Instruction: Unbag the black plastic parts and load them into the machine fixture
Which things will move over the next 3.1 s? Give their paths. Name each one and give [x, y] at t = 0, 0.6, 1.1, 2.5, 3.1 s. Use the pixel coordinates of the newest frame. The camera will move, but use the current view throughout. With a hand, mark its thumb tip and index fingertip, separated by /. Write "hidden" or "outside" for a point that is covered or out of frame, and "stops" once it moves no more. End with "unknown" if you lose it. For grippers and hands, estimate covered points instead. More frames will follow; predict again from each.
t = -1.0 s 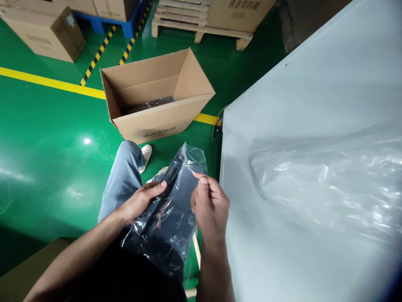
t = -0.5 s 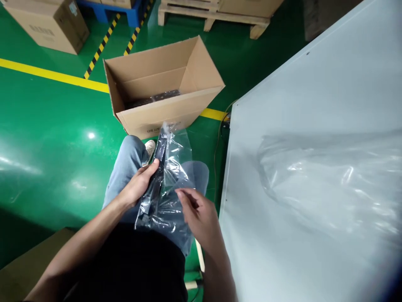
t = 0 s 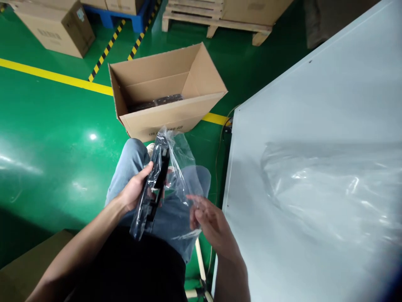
black plastic part: [154, 185] [159, 202] [168, 195] [170, 196] [147, 157]
clear plastic bag: [170, 185] [179, 206] [191, 198] [198, 192] [154, 147]
left hand: [155, 159]/[170, 171] [159, 176]/[175, 196] [176, 202]/[170, 194] [160, 203]/[161, 193] [158, 160]/[149, 155]
right hand: [196, 203]/[186, 193] [232, 173]/[221, 181] [251, 182]/[242, 190] [228, 151]/[217, 158] [152, 195]/[151, 191]

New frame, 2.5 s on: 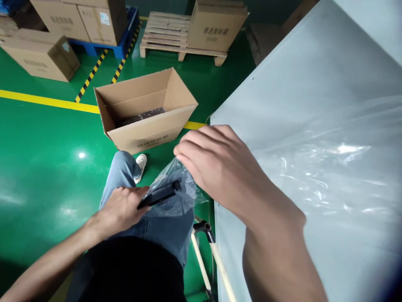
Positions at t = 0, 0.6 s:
black plastic part: [157, 197] [133, 164]
clear plastic bag: [176, 186] [138, 154]
left hand: [148, 204]/[149, 196] [142, 165]/[135, 163]
right hand: [185, 148]/[181, 155] [140, 197]/[139, 194]

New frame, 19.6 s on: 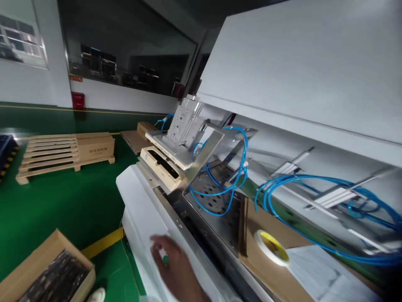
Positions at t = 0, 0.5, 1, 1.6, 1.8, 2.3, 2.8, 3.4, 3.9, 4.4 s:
black plastic part: [165, 164] [159, 154] [129, 196] outside outside outside outside outside outside outside
right hand: [153, 245]/[146, 235] [162, 159]/[166, 159] [120, 209]/[126, 194] outside outside outside outside outside outside outside

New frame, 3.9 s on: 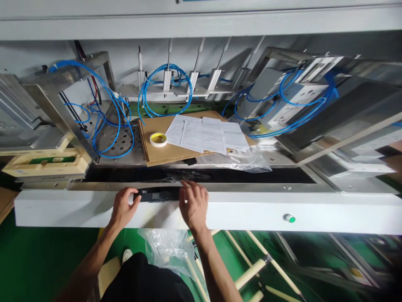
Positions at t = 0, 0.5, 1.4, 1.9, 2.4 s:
clear plastic bag: [171, 181] [175, 184] [178, 183] [179, 185] [175, 191]
left hand: [137, 193]/[136, 192] [152, 203]/[157, 192] [154, 200]/[154, 196] [152, 187]/[153, 189] [150, 203]/[152, 192]
right hand: [182, 189]/[178, 178] [164, 190]/[160, 187] [167, 200]/[159, 193] [157, 187]/[160, 187] [160, 187]/[163, 183]

